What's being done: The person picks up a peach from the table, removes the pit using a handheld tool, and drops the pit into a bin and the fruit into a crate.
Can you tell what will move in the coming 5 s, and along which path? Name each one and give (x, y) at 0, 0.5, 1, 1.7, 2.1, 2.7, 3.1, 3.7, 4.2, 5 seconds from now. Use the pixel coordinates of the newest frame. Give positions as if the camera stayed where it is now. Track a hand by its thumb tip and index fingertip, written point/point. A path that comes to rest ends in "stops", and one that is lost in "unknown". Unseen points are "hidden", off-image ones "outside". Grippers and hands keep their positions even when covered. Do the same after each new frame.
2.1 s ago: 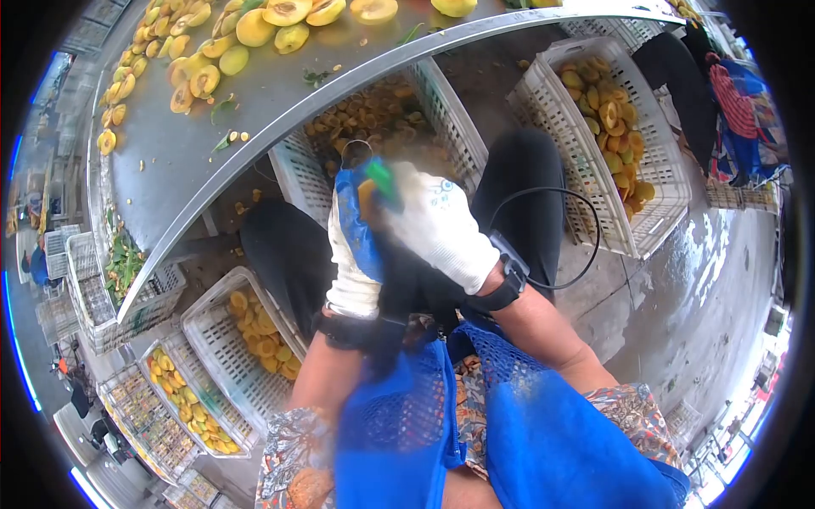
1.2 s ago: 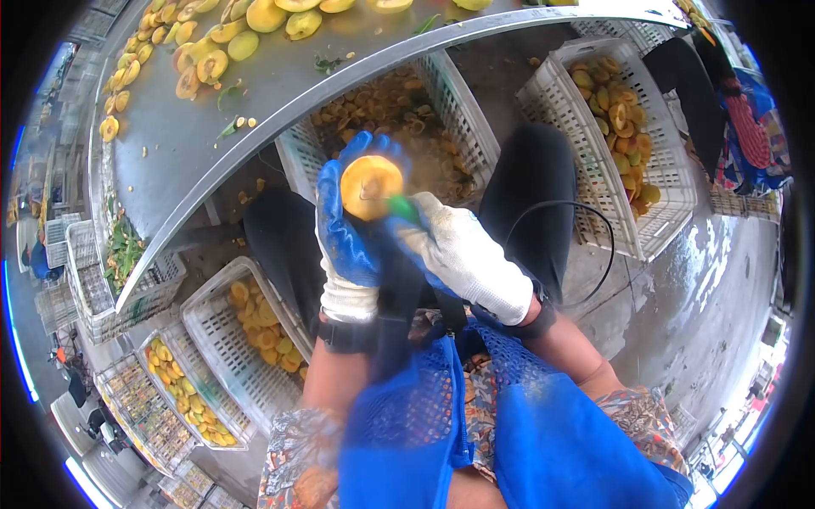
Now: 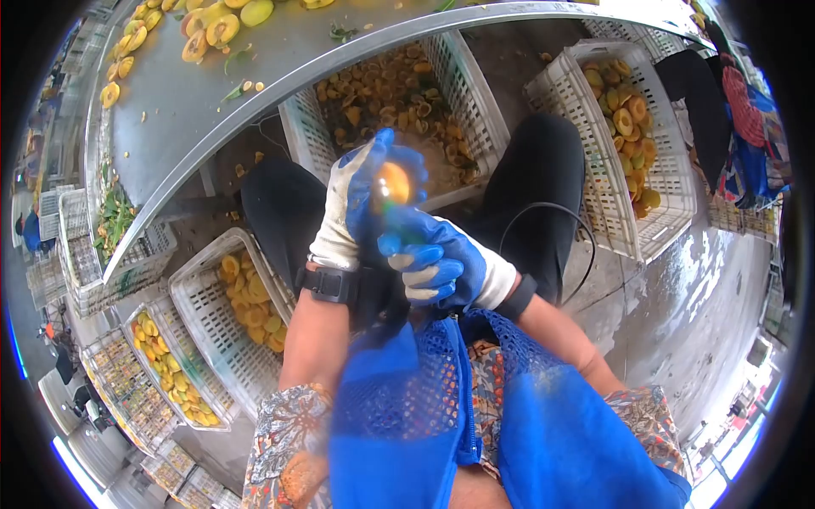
green-handled pitting tool: (390, 214) (396, 213) (412, 168) (429, 171) (428, 175) (428, 169) (434, 167) (472, 113) (411, 182) (396, 226)
yellow peach half: (392, 183) (404, 187) (334, 164) hidden hidden hidden hidden hidden hidden hidden
red-tinged peach half: hidden hidden hidden outside outside outside outside (416, 133) (361, 165) (387, 196)
left hand: (375, 130)/(408, 154) (400, 142)/(423, 170) (292, 139)/(329, 125) outside outside outside outside (375, 123)/(376, 111) (313, 130)/(364, 108) (376, 147)/(402, 163)
right hand: (405, 207)/(395, 247) (413, 209)/(403, 241) (407, 177)/(405, 196) (432, 187)/(443, 190) (430, 192)/(435, 187) (433, 186)/(432, 184) (436, 179)/(437, 184) (441, 132)/(436, 133) (399, 202)/(422, 199) (390, 242)/(391, 265)

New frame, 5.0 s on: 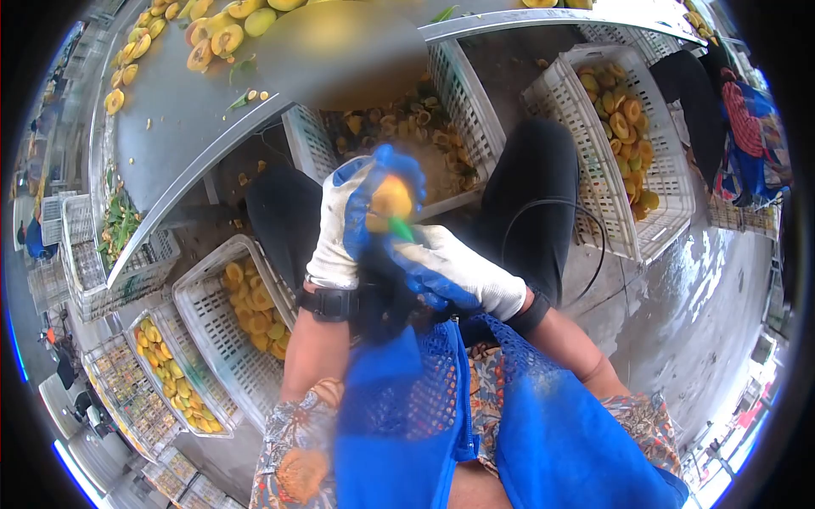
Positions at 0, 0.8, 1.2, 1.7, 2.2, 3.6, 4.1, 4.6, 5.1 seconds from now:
green-handled pitting tool: (399, 229) (406, 202) (419, 172) (429, 177) (429, 195) (372, 206) (379, 231) (372, 214) (417, 187)
red-tinged peach half: (390, 201) (405, 176) (332, 169) (212, 284) hidden hidden hidden hidden hidden
yellow peach half: outside outside outside outside (337, 33) (353, 179) (370, 201) (375, 189) (333, 164)
left hand: (378, 153)/(403, 169) (376, 137)/(408, 141) (296, 135)/(334, 132) (192, 251)/(199, 256) (337, 31)/(339, 1) (298, 143)/(350, 132) (350, 148)/(383, 176) (347, 140)/(383, 164) (287, 136)/(322, 122)
right hand: (393, 244)/(394, 267) (423, 203)/(414, 225) (422, 188)/(428, 190) (431, 202)/(438, 175) (432, 212)/(440, 185) (370, 235)/(390, 223) (376, 245)/(380, 266) (387, 219)/(370, 249) (412, 201)/(430, 203)

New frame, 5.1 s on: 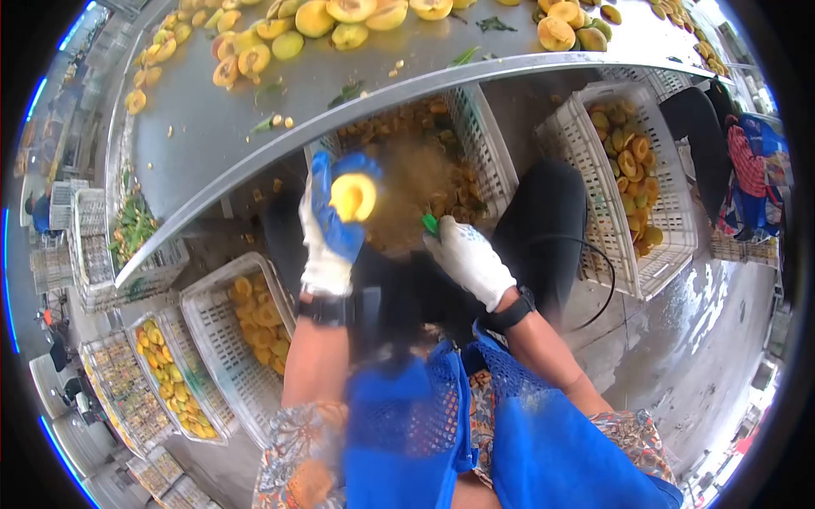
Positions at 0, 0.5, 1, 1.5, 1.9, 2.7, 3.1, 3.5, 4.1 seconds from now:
green-handled pitting tool: (430, 224) (430, 226) (461, 192) (460, 141) (432, 202) (383, 240) (385, 237) (421, 191) (404, 238)
yellow peach half: (387, 15) (387, 15) (392, 68) (399, 142) (365, 181) (367, 209) (365, 210) (382, 214) (379, 212)
left hand: (311, 168)/(345, 156) (220, 166)/(203, 153) (408, 13)/outside (383, 140)/(392, 118) (312, 157)/(378, 141) (327, 182)/(377, 180) (322, 185)/(370, 174) (321, 191)/(372, 170) (340, 186)/(375, 173)
right hand: (425, 237)/(442, 240) (428, 241)/(444, 247) (456, 204)/(459, 217) (442, 154)/(437, 148) (412, 229)/(423, 210) (374, 261)/(390, 257) (378, 254)/(392, 255) (401, 215)/(411, 199) (397, 259)/(414, 252)

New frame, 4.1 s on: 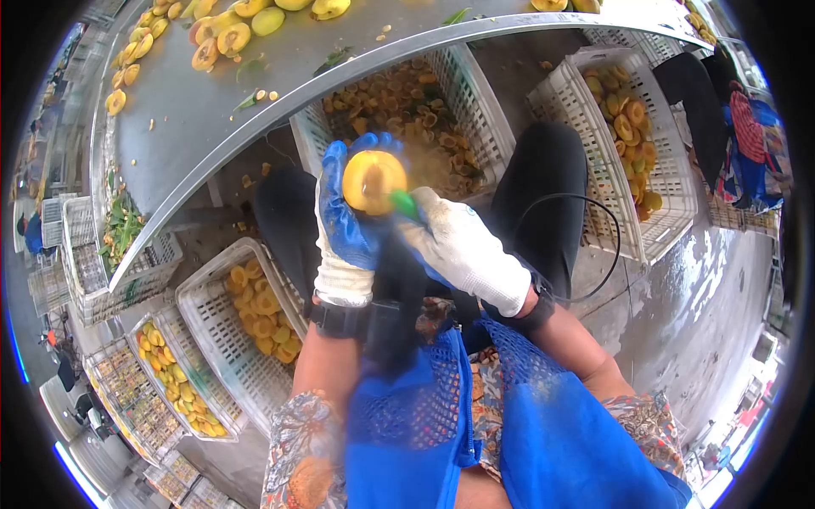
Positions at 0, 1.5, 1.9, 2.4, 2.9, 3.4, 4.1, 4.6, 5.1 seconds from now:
green-handled pitting tool: (404, 204) (392, 234) (410, 203) (436, 202) (449, 164) (494, 80) (390, 184) (397, 215) (393, 214)
yellow peach half: (374, 182) (386, 212) (381, 178) hidden hidden hidden hidden hidden hidden
large yellow peach half: outside outside outside outside outside (401, 67) (364, 165) (380, 193) (382, 193)
left hand: (331, 153)/(368, 137) (377, 158)/(404, 180) (352, 140)/(377, 144) (198, 271)/(198, 274) outside (400, 44)/(400, 11) (306, 129)/(363, 109) (356, 146)/(386, 156) (353, 154)/(386, 155)
right hand: (398, 226)/(416, 218) (392, 243)/(393, 279) (425, 208)/(417, 243) (439, 217)/(448, 207) (445, 178)/(450, 168) (481, 77)/(461, 92) (384, 211)/(405, 195) (388, 236)/(399, 246) (387, 235)/(407, 223)

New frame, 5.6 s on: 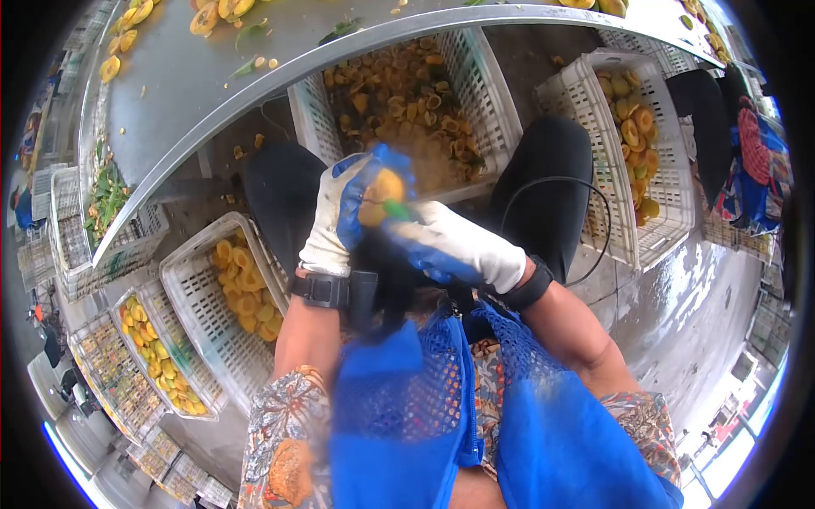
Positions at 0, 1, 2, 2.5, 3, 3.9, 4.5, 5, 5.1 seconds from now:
green-handled pitting tool: (396, 211) (393, 224) (425, 197) (441, 167) (466, 124) (407, 170) (385, 202) (391, 216) (390, 209)
small yellow-green peach half: outside outside outside outside (291, 57) (363, 145) (363, 170) (383, 189) (383, 183)
left hand: (378, 155)/(398, 164) (398, 161)/(412, 191) (172, 142)/(163, 133) outside (222, 48)/(291, 21) (306, 131)/(341, 99) (313, 124)/(375, 126) (365, 124)/(401, 161) (359, 119)/(397, 152)
right hand: (387, 228)/(399, 246) (406, 227)/(396, 263) (431, 214)/(441, 192) (441, 182)/(445, 172) (451, 139)/(454, 136) (397, 203)/(419, 186) (379, 228)/(397, 221) (397, 225)/(392, 271) (408, 213)/(395, 256)

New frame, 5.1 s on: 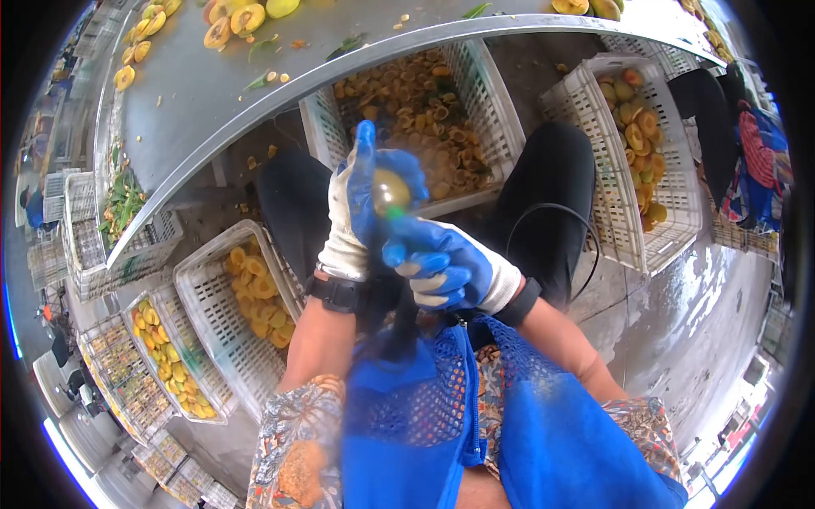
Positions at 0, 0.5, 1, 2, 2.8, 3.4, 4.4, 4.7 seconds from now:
green-handled pitting tool: (395, 214) (436, 167) (395, 207) (428, 198) (479, 137) (442, 118) (422, 143) (418, 139)
small yellow-green peach half: (390, 191) (363, 149) (378, 175) hidden hidden hidden hidden hidden
yellow peach half: outside outside outside outside outside (391, 137) (404, 169) (398, 165)
left hand: (365, 130)/(401, 160) (313, 117)/(361, 104) (327, 113)/(391, 131) (197, 147)/(185, 137) outside (346, 94)/(405, 89) (419, 183)/(409, 139) (397, 141)/(417, 137)
right hand: (412, 218)/(399, 257) (423, 178)/(423, 194) (402, 222)/(405, 251) (429, 215)/(443, 206) (474, 144)/(470, 153) (425, 128)/(409, 145) (422, 167)/(428, 134) (426, 170)/(433, 143)

